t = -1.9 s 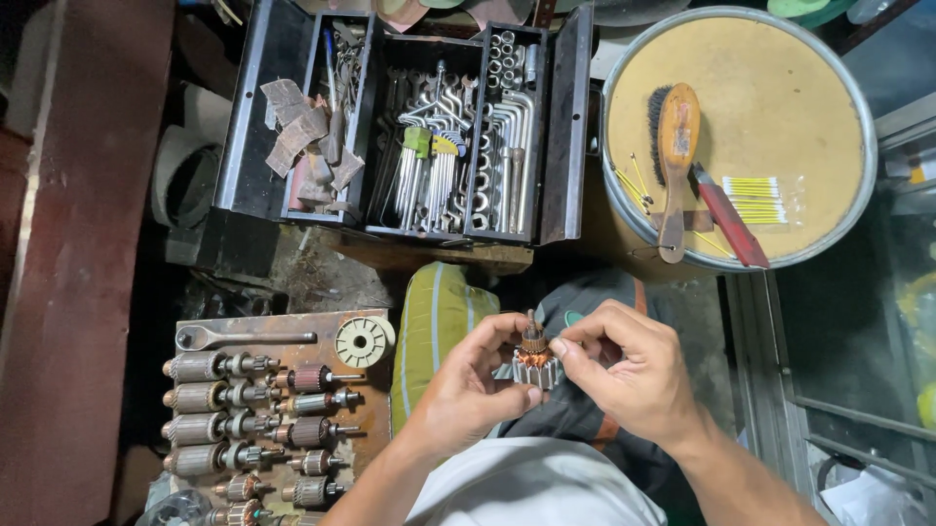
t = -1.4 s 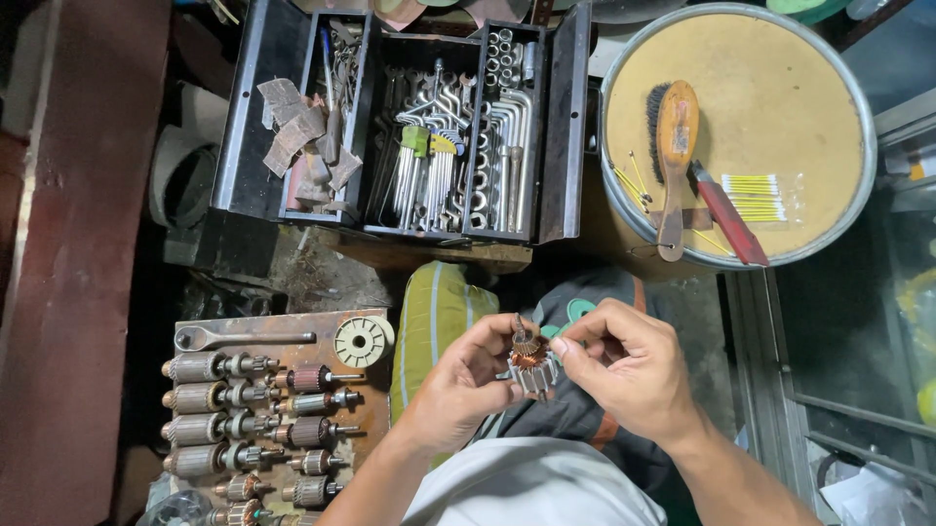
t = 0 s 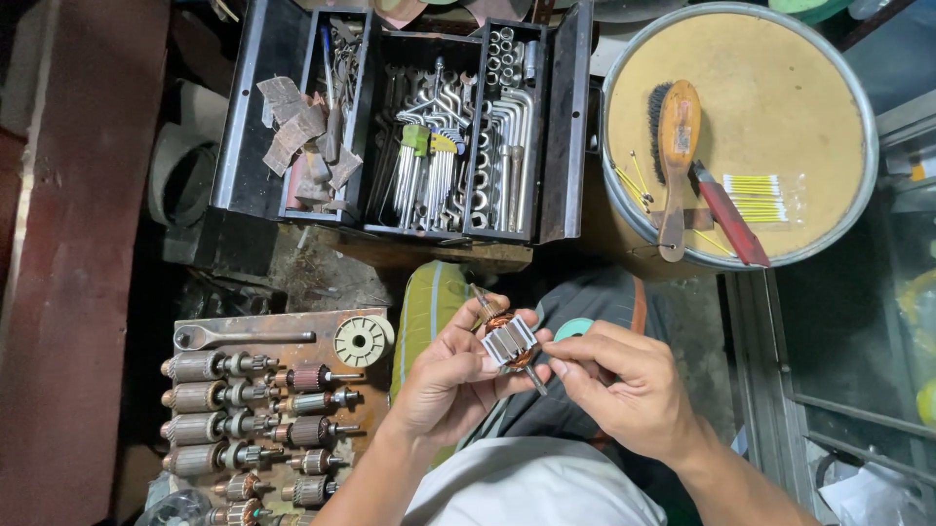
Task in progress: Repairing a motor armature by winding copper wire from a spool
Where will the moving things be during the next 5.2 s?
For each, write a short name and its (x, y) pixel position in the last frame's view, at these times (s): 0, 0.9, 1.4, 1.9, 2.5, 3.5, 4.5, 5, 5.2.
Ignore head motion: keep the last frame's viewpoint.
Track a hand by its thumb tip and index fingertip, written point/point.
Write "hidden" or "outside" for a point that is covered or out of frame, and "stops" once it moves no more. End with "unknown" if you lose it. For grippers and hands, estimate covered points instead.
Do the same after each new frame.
copper-wound motor armature: (509, 340) (509, 335) (507, 338) (521, 341) (444, 295) (492, 301) (429, 289) (391, 227) (364, 233)
green wire spool: (576, 332) (576, 332) (576, 332) (552, 349) (544, 360) (546, 350) (594, 295) (560, 362) (613, 319)
left hand: (498, 365)/(497, 310) (500, 352)/(500, 314) (513, 364)/(483, 309) (535, 374)/(493, 319) (454, 317)/(420, 279) (499, 329)/(463, 275) (434, 311)/(398, 275) (401, 246)/(367, 225) (375, 251)/(340, 232)
right hand: (562, 364)/(548, 349) (551, 362)/(544, 361) (554, 362)/(558, 340) (521, 371)/(514, 331) (538, 368)/(531, 321) (529, 367)/(527, 326) (604, 300)/(602, 290) (586, 369)/(556, 335) (657, 310)/(597, 308)

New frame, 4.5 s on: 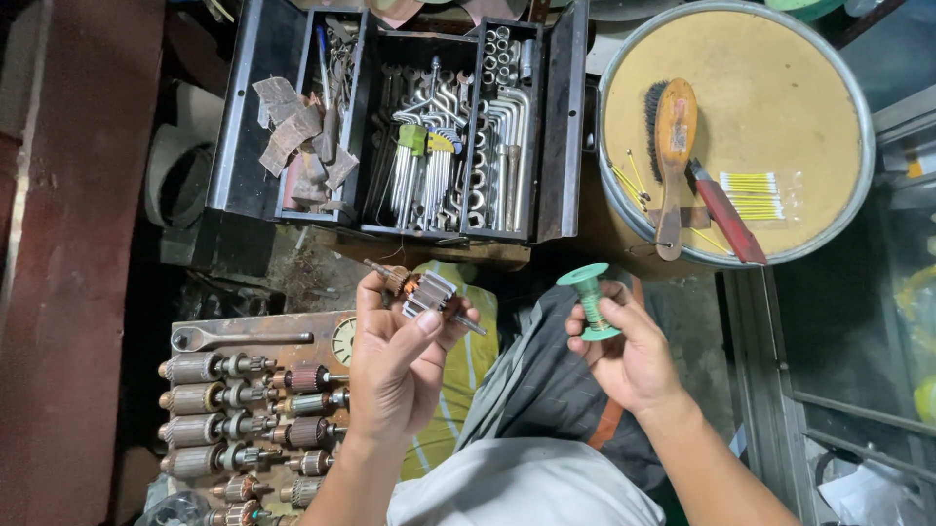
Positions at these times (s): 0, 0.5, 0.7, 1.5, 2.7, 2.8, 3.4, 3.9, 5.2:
copper-wound motor armature: (427, 295) (388, 233) (361, 239) (311, 246) (226, 257) (219, 261) (417, 296) (499, 316) (508, 318)
green wire spool: (591, 302) (557, 371) (611, 327) (635, 294) (642, 316) (617, 293) (530, 311) stops
left hand: (432, 317)/(395, 281) (398, 252)/(364, 231) (372, 257)/(337, 238) (316, 266)/(283, 242) (234, 274)/(192, 257) (228, 286)/(191, 266) (417, 337)/(382, 266) (488, 337)/(484, 293) (494, 337)/(502, 298)
right hand: (603, 304)/(600, 294) (584, 373)/(555, 338) (655, 313)/(595, 312) (679, 294)/(621, 297) (650, 319)/(623, 311) (634, 294)/(608, 300) (541, 378)/(548, 322) (578, 392)/(556, 377) (560, 399)/(548, 380)

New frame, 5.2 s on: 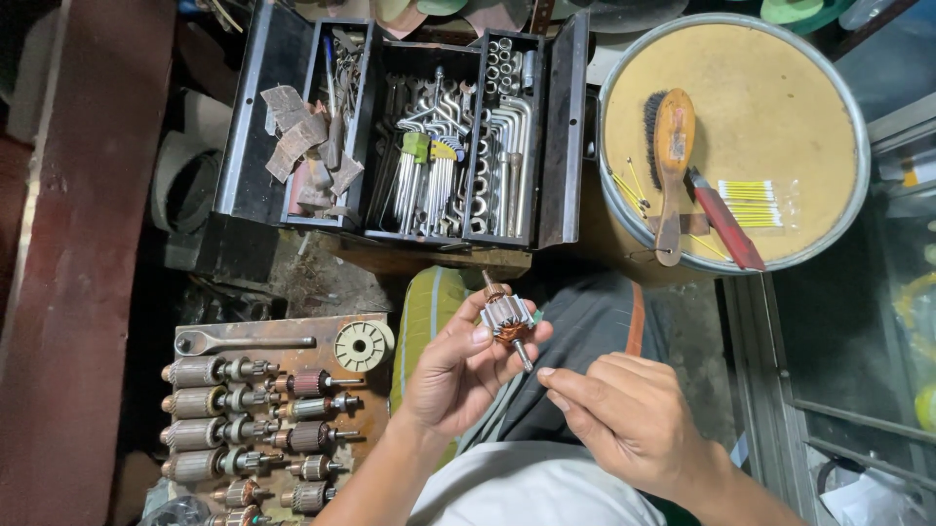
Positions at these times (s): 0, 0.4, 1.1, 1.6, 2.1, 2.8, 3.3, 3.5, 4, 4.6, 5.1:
copper-wound motor armature: (506, 317) (513, 326) (524, 352) (527, 356) (526, 356) (528, 356) (530, 357) (529, 357) (520, 354) (512, 337) (512, 330)
left hand: (492, 336)/(500, 297) (508, 341)/(499, 305) (531, 364)/(520, 328) (531, 371)/(519, 330) (534, 382)/(516, 325) (526, 380)/(523, 321) (521, 379)/(525, 325) (519, 378)/(525, 327) (508, 371)/(510, 322) (503, 365)/(510, 307) (501, 355)/(512, 306)
right hand: (557, 396)/(545, 377) (561, 393)/(547, 376) (562, 347)/(555, 326) (560, 342)/(555, 325) (550, 343)/(552, 330) (552, 333)/(564, 334) (556, 336)/(565, 341) (559, 337)/(568, 344) (562, 343)/(562, 349) (564, 360)/(547, 341) (563, 359)/(545, 339)

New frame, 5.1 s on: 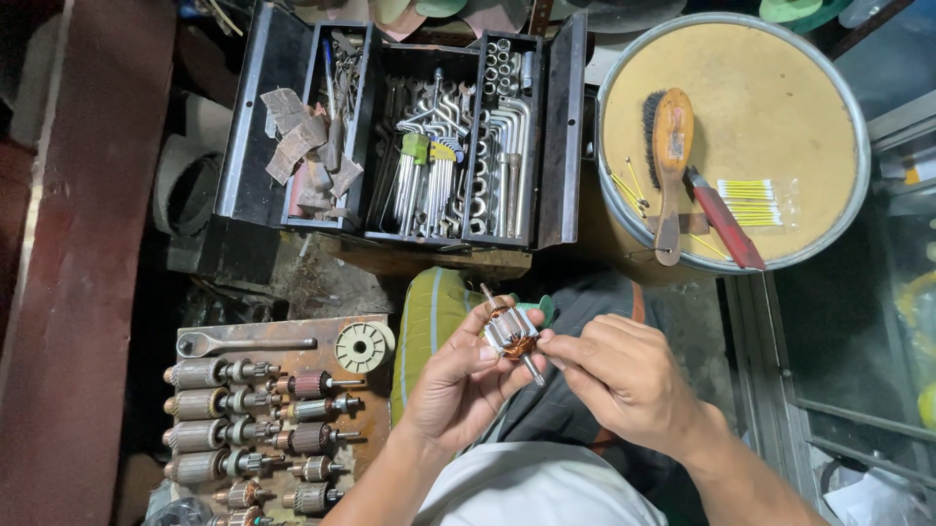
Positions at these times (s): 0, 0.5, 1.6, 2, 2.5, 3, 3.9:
copper-wound motor armature: (510, 330) (508, 344) (520, 359) (523, 362) (528, 362) (525, 363) (507, 341)
left hand: (499, 356)/(510, 307) (507, 349)/(493, 322) (534, 383)/(508, 336) (536, 392)/(514, 333) (520, 389)/(522, 331) (516, 385)/(521, 336) (498, 368)/(501, 312)
right hand: (561, 359)/(543, 340) (552, 372)/(541, 355) (548, 347)/(558, 344) (549, 346)/(561, 344) (549, 341)/(564, 346) (556, 338)/(569, 347) (560, 364)/(551, 347)

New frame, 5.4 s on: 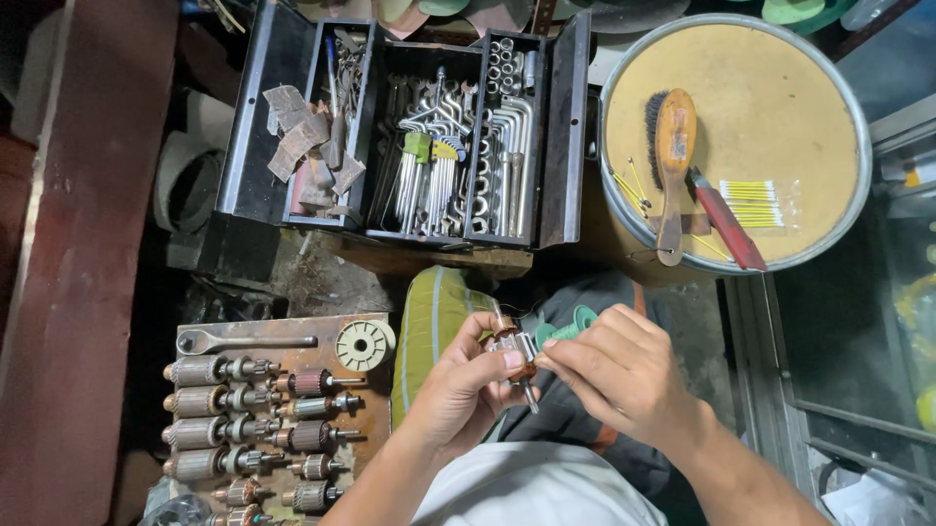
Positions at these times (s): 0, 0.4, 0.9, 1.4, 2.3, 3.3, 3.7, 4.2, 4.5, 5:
copper-wound motor armature: (513, 352) (517, 358) (523, 360) (530, 362) (524, 364) (512, 337) (512, 333) (518, 335) (497, 328) (450, 320)
green wire spool: (565, 330) (565, 330) (565, 330) (565, 330) (565, 330) (565, 330) (565, 330) (550, 363) (539, 330) (554, 317)
left hand: (520, 360)/(503, 331) (525, 371)/(508, 338) (534, 395)/(514, 334) (522, 388)/(527, 333) (511, 381)/(516, 334) (500, 359)/(496, 312) (512, 364)/(479, 302) (519, 369)/(492, 300) (498, 362)/(469, 297) (446, 352)/(422, 286)
right hand: (548, 357)/(551, 351) (548, 353)/(553, 345) (551, 345)/(557, 342) (556, 341)/(563, 348) (562, 350)/(565, 357) (558, 367)/(547, 358) (557, 359)/(555, 336) (533, 383)/(541, 329) (549, 354)/(542, 338) (573, 331)/(574, 319)

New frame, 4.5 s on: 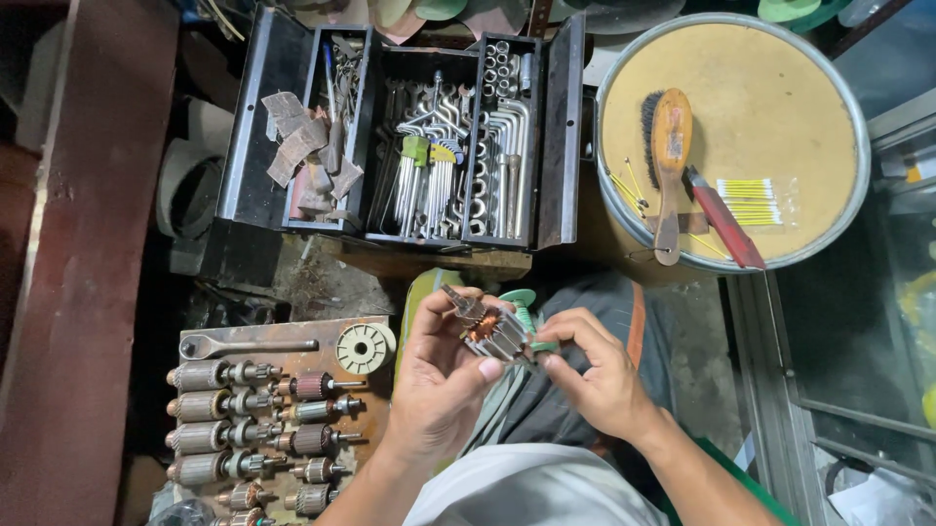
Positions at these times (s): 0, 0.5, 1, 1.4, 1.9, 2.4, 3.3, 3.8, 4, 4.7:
copper-wound motor armature: (493, 332) (446, 324) (389, 299) (377, 307) (357, 296) (328, 293) (258, 305) (451, 322) (478, 323) (507, 327)
green wire spool: (532, 333) (550, 320) (571, 365) (589, 295) (618, 288) (608, 284) (582, 329) (536, 354) (539, 338) hidden
left hand: (494, 365)/(465, 301) (443, 356)/(418, 290) (381, 330)/(364, 268) (363, 344)/(352, 273) (348, 330)/(334, 264) (315, 332)/(305, 259) (244, 345)/(233, 267) (436, 352)/(440, 282) (460, 349)/(467, 286) (497, 343)/(494, 302)
right hand: (546, 357)/(540, 341) (571, 334)/(571, 321) (596, 346)/(576, 329) (612, 309)/(615, 295) (648, 293)/(605, 278) (645, 284)/(627, 277) (590, 336)/(575, 318) (535, 396)/(532, 394) (555, 417)/(529, 383) (556, 406)/(550, 390)

